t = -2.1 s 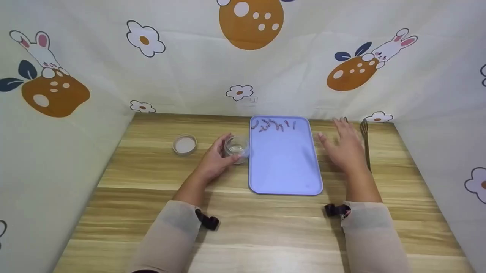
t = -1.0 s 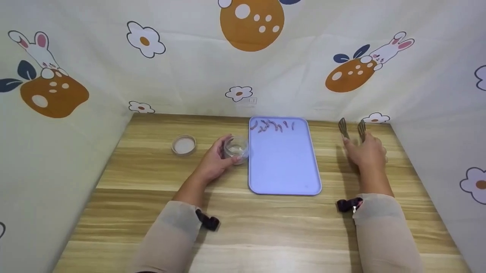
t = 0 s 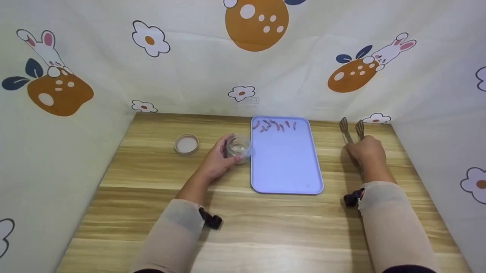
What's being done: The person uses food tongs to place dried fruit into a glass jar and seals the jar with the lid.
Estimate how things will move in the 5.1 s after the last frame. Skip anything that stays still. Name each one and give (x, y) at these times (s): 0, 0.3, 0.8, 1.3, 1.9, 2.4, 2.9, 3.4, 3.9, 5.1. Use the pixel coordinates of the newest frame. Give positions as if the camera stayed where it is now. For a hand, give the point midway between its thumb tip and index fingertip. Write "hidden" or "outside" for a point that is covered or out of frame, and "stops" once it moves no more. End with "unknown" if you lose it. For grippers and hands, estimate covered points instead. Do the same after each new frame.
metal food tongs: (354, 137) (352, 134) (345, 126) (330, 121) (309, 122) (307, 124) (308, 125) (307, 126) (308, 125) (300, 117)
right hand: (351, 149) (351, 142) (344, 132) (331, 128) (313, 132) (312, 132) (315, 134) (312, 135) (313, 133) (306, 126)

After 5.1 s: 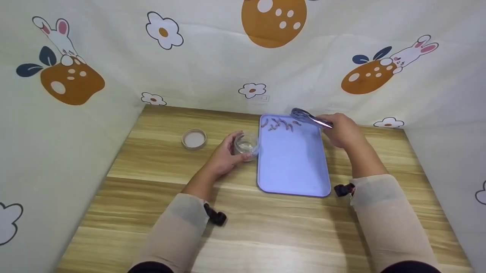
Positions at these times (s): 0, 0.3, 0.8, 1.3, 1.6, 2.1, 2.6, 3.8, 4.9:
metal food tongs: (312, 118) (298, 120) (274, 127) (269, 133) (267, 134) (268, 137) (267, 138) (295, 122) (309, 123)
right hand: (316, 127) (302, 127) (278, 132) (274, 137) (272, 140) (273, 142) (272, 144) (300, 128) (314, 130)

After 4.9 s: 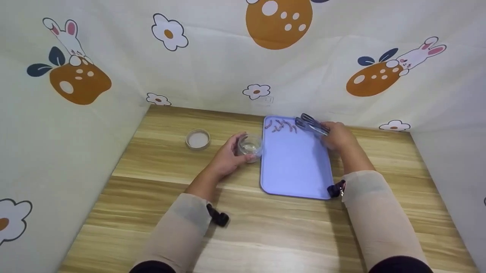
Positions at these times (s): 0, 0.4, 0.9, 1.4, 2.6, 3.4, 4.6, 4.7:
metal food tongs: (314, 125) (314, 125) (314, 126) (312, 123) (288, 127) (269, 139) stops
right hand: (318, 132) (317, 134) (320, 133) (317, 131) (293, 135) (274, 147) stops

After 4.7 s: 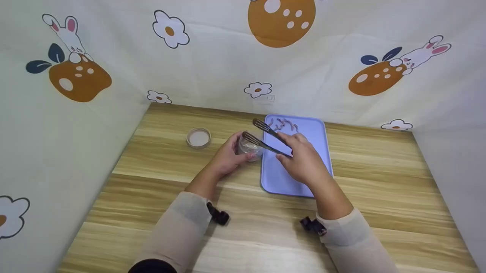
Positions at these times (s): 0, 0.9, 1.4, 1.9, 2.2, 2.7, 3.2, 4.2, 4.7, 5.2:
metal food tongs: (270, 140) (292, 124) (308, 127) (311, 129) (310, 127) (311, 125) (313, 126) (301, 121) (285, 126) (274, 136)
right hand: (274, 146) (297, 132) (314, 134) (317, 138) (317, 135) (319, 136) (319, 134) (305, 132) (289, 137) (278, 145)

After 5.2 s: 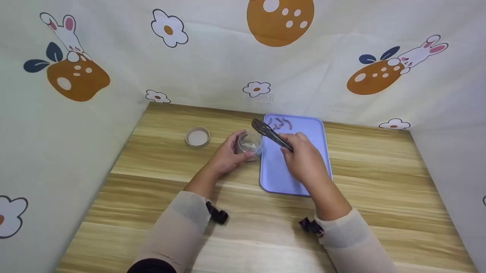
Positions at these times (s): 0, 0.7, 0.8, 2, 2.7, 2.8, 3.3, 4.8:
metal food tongs: (273, 135) (269, 140) (269, 139) (282, 131) (294, 126) (296, 125) (301, 124) (301, 123)
right hand: (277, 144) (274, 149) (274, 148) (286, 138) (300, 133) (302, 133) (307, 133) (309, 133)

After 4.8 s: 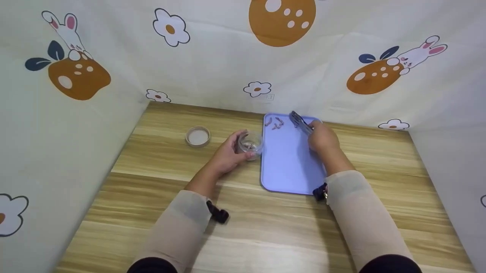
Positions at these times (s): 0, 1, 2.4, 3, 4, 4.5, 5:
metal food tongs: (301, 123) (301, 122) (277, 132) (271, 139) (275, 135) (290, 122) (295, 119)
right hand: (309, 133) (310, 131) (283, 142) (278, 150) (279, 142) (292, 129) (296, 127)

